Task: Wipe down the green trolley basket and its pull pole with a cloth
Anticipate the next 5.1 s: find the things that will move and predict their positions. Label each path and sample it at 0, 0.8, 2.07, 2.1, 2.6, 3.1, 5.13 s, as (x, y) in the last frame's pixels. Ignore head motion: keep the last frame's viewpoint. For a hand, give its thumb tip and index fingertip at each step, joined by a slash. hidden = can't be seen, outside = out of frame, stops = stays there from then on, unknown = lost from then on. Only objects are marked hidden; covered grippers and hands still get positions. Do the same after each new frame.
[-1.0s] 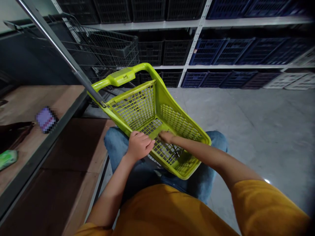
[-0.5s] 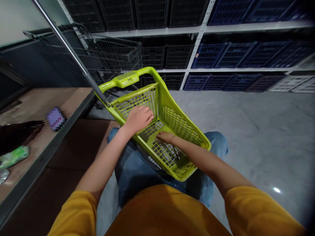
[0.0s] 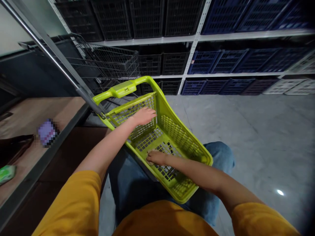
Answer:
small pale cloth: (149, 161) (146, 161) (161, 151) (166, 150) (163, 145) (162, 143) (167, 187)
left hand: (151, 118)/(155, 116) (149, 129)/(150, 128) (149, 137)/(148, 136) (149, 137)/(148, 136) (150, 141)/(149, 140) (150, 141)/(150, 139) (148, 142)/(147, 141)
right hand: (153, 161)/(149, 161) (147, 171)/(145, 167) (165, 157)/(163, 155) (168, 156)/(165, 153) (159, 151)/(161, 148) (159, 150)/(163, 147) (166, 189)/(163, 189)

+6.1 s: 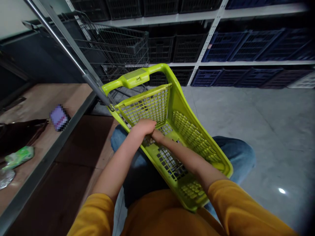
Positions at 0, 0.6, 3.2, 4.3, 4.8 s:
green trolley basket with pull pole: (166, 136) (168, 136) (163, 131) (162, 129) (164, 131)
small pale cloth: (161, 144) (168, 131) hidden (196, 195) (193, 207)
left hand: (154, 127)/(153, 128) (149, 115)/(152, 112) (147, 119)/(152, 112) (165, 139)/(168, 133) (176, 161)/(177, 151)

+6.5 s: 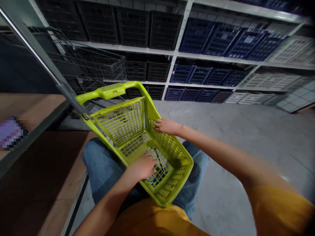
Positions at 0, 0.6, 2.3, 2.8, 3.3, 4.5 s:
small pale cloth: (156, 126) (162, 139) hidden hidden hidden hidden
left hand: (155, 170)/(157, 162) (140, 146)/(141, 140) (139, 148)/(140, 145) (139, 148)/(140, 144) (139, 149)/(140, 145) (139, 148)/(137, 148)
right hand: (158, 130)/(158, 131) (165, 145)/(165, 146) unknown

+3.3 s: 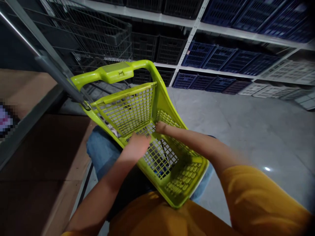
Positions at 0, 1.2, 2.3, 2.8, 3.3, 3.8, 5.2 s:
right hand: (159, 132)/(159, 133) (165, 139)/(165, 140) (183, 154)/(182, 154) (160, 116)/(161, 117) (188, 162)/(188, 163) (165, 128)/(164, 129) unknown

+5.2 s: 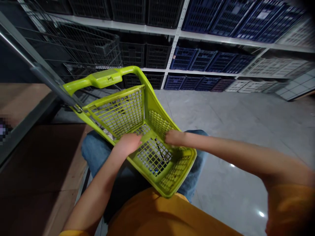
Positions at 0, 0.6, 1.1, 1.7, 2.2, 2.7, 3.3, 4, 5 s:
green trolley basket with pull pole: (141, 131) (141, 131) (141, 130) (141, 131) (141, 130) (142, 131) (142, 132) (143, 130) (149, 129)
small pale cloth: hidden (161, 128) (179, 147) (143, 107) hidden hidden hidden hidden (125, 143)
left hand: (141, 142)/(141, 138) (141, 141)/(141, 138) (141, 142)/(141, 137) (141, 141)/(140, 141) (141, 141)/(140, 140) (139, 128)/(140, 126) (118, 112)/(122, 103) (118, 113)/(123, 104) (109, 111)/(114, 103)

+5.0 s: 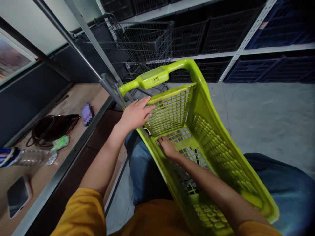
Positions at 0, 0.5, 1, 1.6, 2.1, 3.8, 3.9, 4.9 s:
green trolley basket with pull pole: (190, 143) (188, 143) (188, 145) (183, 144) (183, 146) (180, 144) stops
small pale cloth: (159, 142) (148, 135) (156, 146) (152, 143) (161, 156) (172, 175) (173, 176) (184, 199)
right hand: (160, 144)/(157, 143) (147, 136)/(144, 129) (158, 149)/(156, 145) (152, 148)/(151, 142) (161, 159)/(160, 154) (175, 182)/(174, 178) (176, 184)/(175, 179) (192, 210)/(186, 205)

